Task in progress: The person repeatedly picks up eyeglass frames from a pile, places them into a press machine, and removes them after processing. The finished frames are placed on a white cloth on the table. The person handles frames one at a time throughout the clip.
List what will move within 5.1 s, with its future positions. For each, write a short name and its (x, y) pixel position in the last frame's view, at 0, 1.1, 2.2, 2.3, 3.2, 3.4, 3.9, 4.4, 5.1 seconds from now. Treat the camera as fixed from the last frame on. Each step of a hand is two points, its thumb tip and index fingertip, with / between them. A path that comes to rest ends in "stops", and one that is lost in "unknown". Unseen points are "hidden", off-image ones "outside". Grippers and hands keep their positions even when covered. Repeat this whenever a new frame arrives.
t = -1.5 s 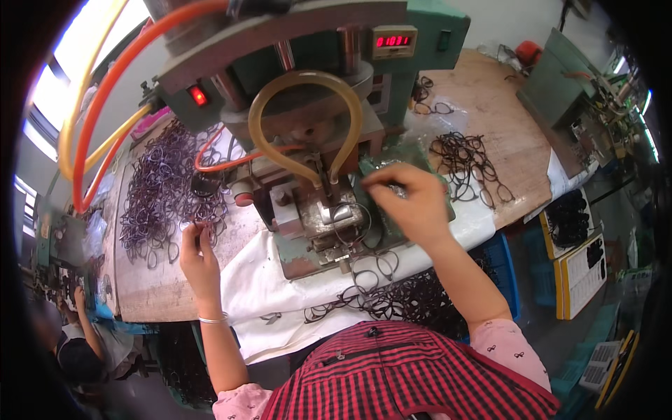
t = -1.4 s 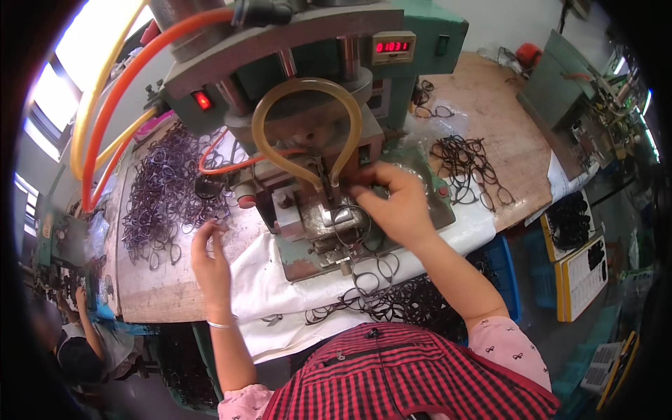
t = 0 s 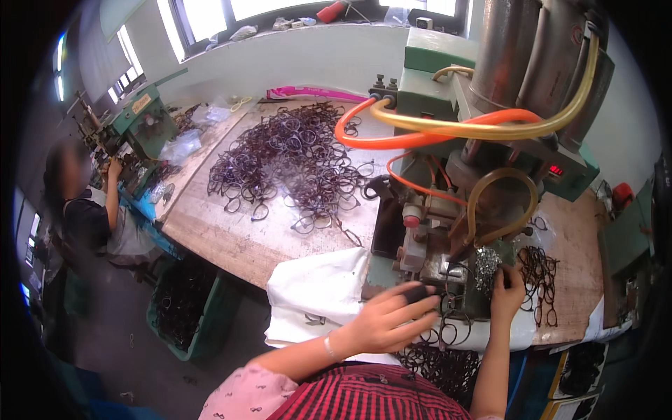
clear plastic bag: (281, 176) hidden (268, 186) (272, 187) (255, 217) (329, 248) (473, 349) (543, 216) (543, 222)
dark eyeglass frame: (454, 294) (442, 285) hidden hidden hidden hidden hidden hidden hidden
dark eyeglass frame: hidden (323, 253) hidden hidden (241, 241) (241, 290) (414, 320) (382, 325) (433, 316)
left hand: (423, 324)/(432, 315) (343, 254)/(349, 253) (287, 202)/(281, 205) (290, 206)/(289, 206) (249, 234)/(246, 232) (263, 284)/(259, 279) (441, 341)/(449, 324) (393, 308)/(410, 325) (451, 281)/(463, 304)
right hand: (501, 271)/(503, 268) (461, 257)/(476, 238) (497, 283)/(495, 276) (497, 286)/(494, 278) (484, 309)/(485, 304) (389, 366)/(402, 310) (485, 340)/(494, 326) (556, 225)/(558, 226) (489, 252)/(491, 250)

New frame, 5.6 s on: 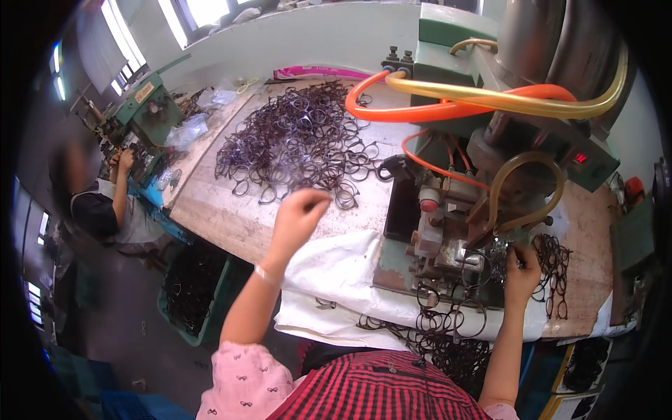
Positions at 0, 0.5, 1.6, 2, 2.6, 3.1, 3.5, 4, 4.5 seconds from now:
dark eyeglass frame: hidden (316, 159) (363, 236) (393, 192) (319, 209) (463, 269) (461, 270) (466, 274) (466, 274)
left hand: (327, 205)/(329, 200) (322, 150)/(320, 149) (359, 248)/(361, 220) (391, 191)/(383, 173) (308, 200)/(315, 195) (459, 293)/(460, 296) (460, 297)/(461, 300) (424, 335)/(437, 304) (462, 324)/(471, 315)
right hand: (511, 253)/(514, 247) (516, 284)/(518, 282) (470, 251)/(487, 230) (473, 247)/(486, 222) (449, 307)/(436, 299) (502, 279)/(507, 278) (518, 258)/(520, 254) (504, 269)/(507, 263) (485, 258)/(493, 245)

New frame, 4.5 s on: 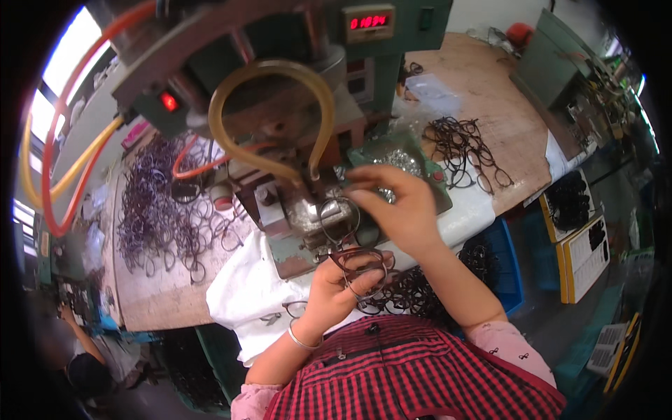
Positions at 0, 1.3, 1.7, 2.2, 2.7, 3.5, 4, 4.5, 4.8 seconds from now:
dark eyeglass frame: (360, 268) (342, 225) (326, 220) (326, 220) (326, 220) hidden hidden hidden hidden
dark eyeglass frame: hidden hidden hidden hidden hidden (192, 243) (211, 239) (333, 225) (336, 225)
left hand: (378, 274)/(383, 258) (354, 259)/(359, 250) (294, 316)/(305, 289) (198, 343)/(198, 316) (192, 330)/(193, 301) (177, 240)/(174, 232) (194, 253)/(184, 249) (352, 256)/(343, 264) (345, 268)/(348, 262)
right hand: (357, 195)/(358, 176) (400, 175)/(403, 170) (403, 168)/(403, 160) (409, 176)/(408, 167) (335, 188)/(340, 154) (323, 198)/(330, 163) (331, 217)/(331, 176) (406, 179)/(411, 172) (393, 177)/(399, 172)

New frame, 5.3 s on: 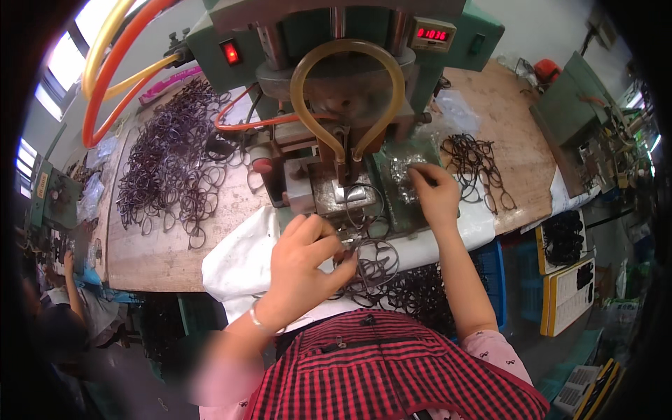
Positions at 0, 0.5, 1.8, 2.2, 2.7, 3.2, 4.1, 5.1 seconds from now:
dark eyeglass frame: (368, 268) (357, 269) (339, 294) (342, 208) (346, 201) (346, 201) hidden hidden
dark eyeglass frame: hidden hidden hidden hidden hidden (240, 189) (277, 222) (266, 187)
left hand: (353, 251)/(340, 246) (345, 316)/(353, 287) (338, 272)/(370, 290) (359, 213)/(385, 230) (237, 210)/(239, 205) (244, 207)/(246, 199) (291, 228)/(288, 227) (260, 200)/(248, 198)
right hand: (414, 174)/(416, 168) (379, 180)/(381, 166) (434, 213)/(440, 200) (419, 180)/(420, 175) (429, 187)/(431, 181) (437, 210)/(437, 202) (372, 178)/(377, 159) (351, 188)/(363, 154)

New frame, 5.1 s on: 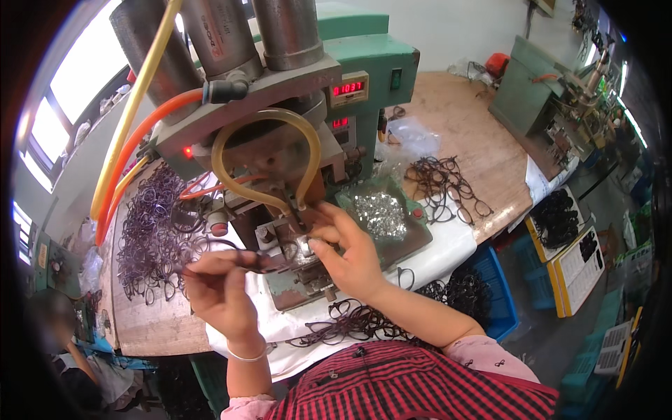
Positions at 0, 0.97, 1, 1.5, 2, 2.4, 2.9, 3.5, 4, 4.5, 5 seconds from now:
dark eyeglass frame: (239, 255) (321, 258) (320, 259) (326, 259) (326, 259) (326, 259) hidden hidden hidden hidden hidden
dark eyeglass frame: hidden hidden hidden hidden (204, 271) (223, 277) (204, 219) (204, 224) (202, 214) (215, 274) (201, 217)
left hand: (236, 266)/(226, 266) (332, 289)/(334, 289) (331, 290)/(334, 289) (179, 296)/(177, 288) (205, 264)/(202, 260) (207, 277)/(209, 271) (225, 230)/(213, 218) (226, 230)/(214, 218) (208, 219)/(205, 211) (215, 277)/(207, 271) (216, 228)/(203, 214)
right hand: (316, 241)/(322, 208) (388, 211)/(391, 206) (384, 211)/(387, 206) (394, 216)/(393, 209) (403, 236)/(403, 231) (321, 233)/(323, 203) (313, 237)/(320, 200) (309, 236)/(321, 206) (309, 237)/(327, 203) (313, 239)/(322, 206) (311, 238)/(327, 192)

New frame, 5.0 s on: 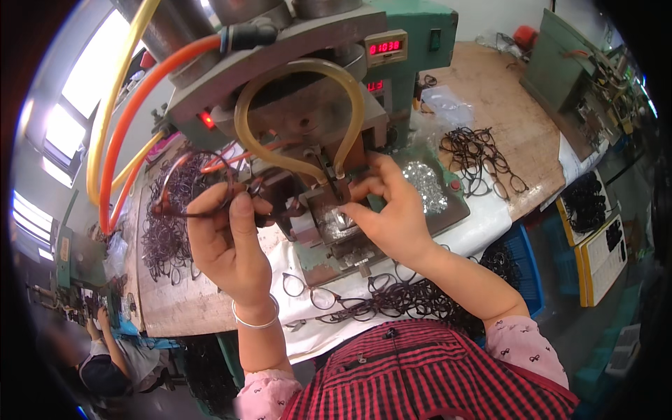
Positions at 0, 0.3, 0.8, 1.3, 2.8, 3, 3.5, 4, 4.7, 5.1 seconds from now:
dark eyeglass frame: (226, 191) (223, 179) (279, 255) (292, 259) (382, 222) (382, 222) hidden hidden hidden hidden
dark eyeglass frame: hidden hidden hidden hidden (208, 252) (221, 244) (200, 186) (356, 233) stops
dark eyeglass frame: hidden hidden hidden hidden hidden hidden (222, 236) (379, 280) (381, 275) (385, 289)
left hand: (242, 202)/(226, 186) (243, 194)/(229, 180) (297, 255)/(288, 239) (294, 249)/(300, 239) (211, 251)/(211, 250) (215, 240)/(218, 244) (218, 225)/(212, 218) (370, 258)/(364, 265) (391, 288)/(398, 242) (391, 310)/(396, 296)
right hand: (346, 209)/(363, 160) (345, 209)/(365, 152) (346, 216)/(354, 168) (371, 216)/(375, 202) (453, 194)/(452, 187) (418, 204)/(415, 194) (350, 205)/(356, 171) (418, 191)/(421, 184) (413, 182)/(414, 176) (446, 198)/(441, 193)

